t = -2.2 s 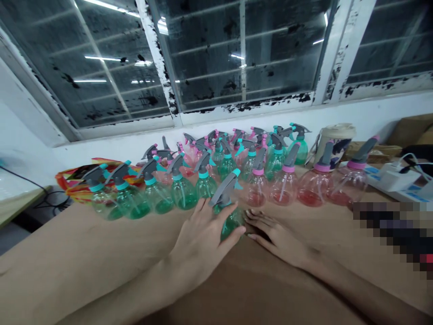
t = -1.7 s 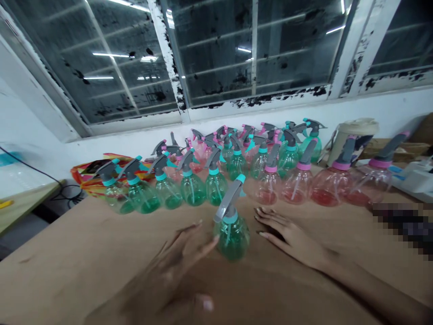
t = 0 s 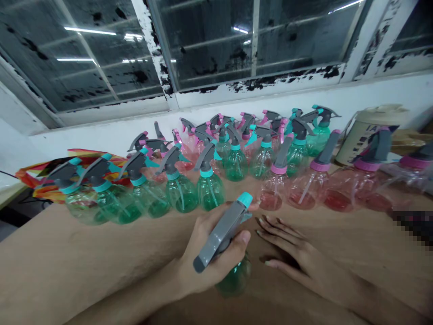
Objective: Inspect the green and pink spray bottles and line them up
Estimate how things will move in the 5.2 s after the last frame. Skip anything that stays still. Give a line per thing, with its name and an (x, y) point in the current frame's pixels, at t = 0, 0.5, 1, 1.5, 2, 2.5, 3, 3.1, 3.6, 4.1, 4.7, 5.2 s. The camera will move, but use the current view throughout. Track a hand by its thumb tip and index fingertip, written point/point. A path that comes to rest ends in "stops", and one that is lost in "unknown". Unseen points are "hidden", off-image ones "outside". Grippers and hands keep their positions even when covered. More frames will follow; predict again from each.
left hand: (246, 232)/(255, 207) (249, 233)/(262, 211) (247, 231)/(251, 234) (248, 233)/(255, 213) (247, 236)/(253, 228) unknown

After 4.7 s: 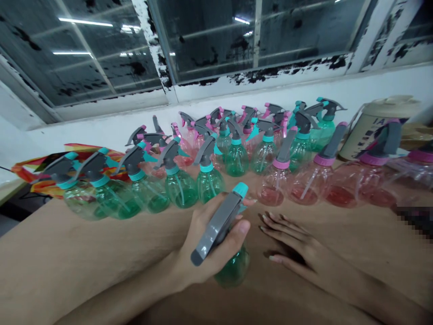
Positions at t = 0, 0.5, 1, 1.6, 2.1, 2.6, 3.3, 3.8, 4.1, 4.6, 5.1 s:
green spray bottle with grey trigger: (227, 246) (227, 250) (227, 254) (234, 212) (241, 186) (240, 185) (240, 180) (242, 174) stops
pink spray bottle with grey trigger: (275, 179) (275, 179) (275, 179) (275, 179) (275, 179) (275, 179) (275, 179) (275, 179) (288, 186) hidden hidden
left hand: (245, 224)/(254, 206) (247, 223)/(244, 223) (254, 233)/(249, 200) (211, 253)/(206, 228) (211, 253)/(214, 241) (217, 181)/(195, 171) (216, 181)/(199, 182) (205, 220)/(201, 206) (214, 252)/(211, 233) (301, 270)/(275, 207) (258, 258)/(265, 238)
right hand: (276, 258)/(262, 227) (276, 259)/(262, 228) (261, 274)/(254, 230) (232, 225)/(243, 200) (241, 190)/(251, 176) (239, 191)/(250, 174) (238, 187)/(250, 167) (282, 174)/(295, 159) (271, 177)/(286, 173) outside/(260, 257) (280, 257)/(269, 225)

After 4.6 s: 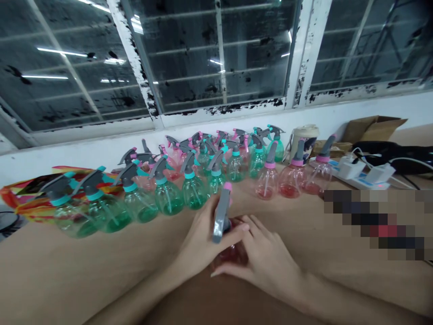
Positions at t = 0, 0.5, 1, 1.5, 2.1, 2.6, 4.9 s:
pink spray bottle with grey trigger: (227, 239) (208, 240) (209, 209) (208, 206) (206, 201) (207, 201) hidden
left hand: (245, 225)/(234, 195) (221, 220)/(225, 210) (222, 202)/(225, 196) (221, 202)/(223, 209) (223, 204)/(231, 191) (223, 202)/(228, 196) unknown
right hand: (215, 271)/(229, 232) (245, 234)/(238, 214) (250, 224)/(242, 208) (253, 225)/(246, 206) (256, 221)/(249, 201) (256, 223)/(249, 206) (257, 222)/(250, 208)

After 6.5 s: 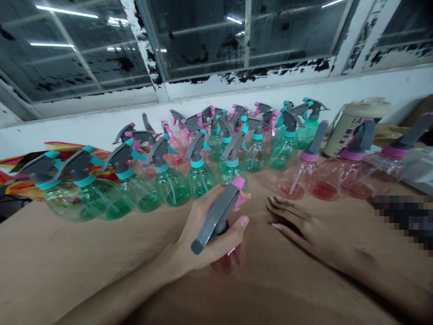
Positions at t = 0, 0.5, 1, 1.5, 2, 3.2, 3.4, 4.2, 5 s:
pink spray bottle with grey trigger: (224, 239) (224, 247) (229, 250) (277, 200) (267, 176) stops
pink spray bottle with grey trigger: (299, 172) (299, 172) (299, 172) (299, 172) (299, 172) (306, 171) (317, 184) (199, 309) (204, 264)
left hand: (242, 219)/(248, 201) (245, 224)/(247, 221) (255, 233)/(248, 190) (229, 255)/(232, 236) (230, 260)/(235, 248) (228, 252)/(237, 244) (229, 251)/(237, 244) (226, 240)/(231, 210) (231, 227)/(238, 221)
right hand: (278, 226)/(268, 206) (274, 229)/(265, 206) (209, 302)/(224, 233) (258, 216)/(280, 194) (253, 182)/(274, 170) (303, 167)/(307, 162) (311, 180)/(320, 173) outside/(216, 249) (256, 260)/(246, 226)

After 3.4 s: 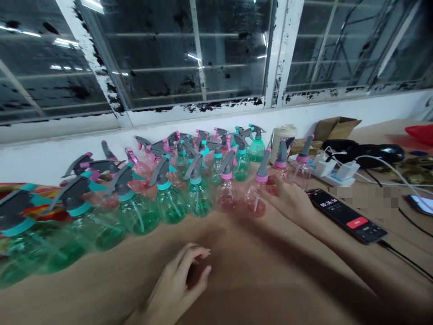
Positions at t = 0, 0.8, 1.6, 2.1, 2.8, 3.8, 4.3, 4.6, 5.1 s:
pink spray bottle with grey trigger: (258, 191) (158, 316) (159, 266) (159, 265) (165, 256) (159, 264) stops
left hand: (203, 268)/(208, 258) (192, 252)/(194, 225) (195, 239)/(202, 232) (194, 235)/(198, 240) (195, 238)/(205, 221) (190, 235)/(193, 242) (197, 239)/(200, 234) (197, 239)/(202, 226) (196, 234)/(195, 244)
right hand: (259, 188)/(266, 182) outside/(187, 267) (229, 270)/(218, 240) (230, 260)/(221, 248) (233, 269)/(222, 238) (232, 243)/(226, 225) (234, 246)/(227, 228) stops

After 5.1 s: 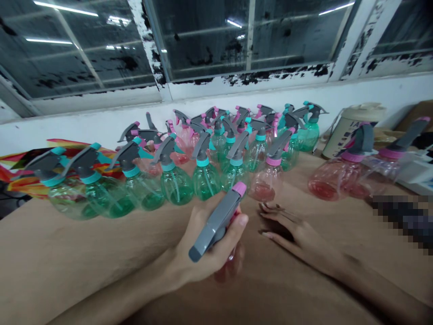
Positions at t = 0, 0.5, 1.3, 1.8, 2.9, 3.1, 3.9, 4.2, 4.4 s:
pink spray bottle with grey trigger: (225, 245) (225, 241) (225, 239) hidden (223, 239) (222, 239) (278, 246) (327, 211) (326, 188)
left hand: (241, 216)/(239, 226) (241, 219)/(248, 201) (243, 214)/(238, 213) unknown
right hand: (268, 236)/(260, 215) (268, 236)/(261, 216) (268, 236)/(261, 214) (269, 236)/(261, 215) (269, 236)/(260, 214) (268, 235)/(260, 213) (261, 275)/(263, 226) (321, 227)/(324, 192) (319, 199)/(331, 168)

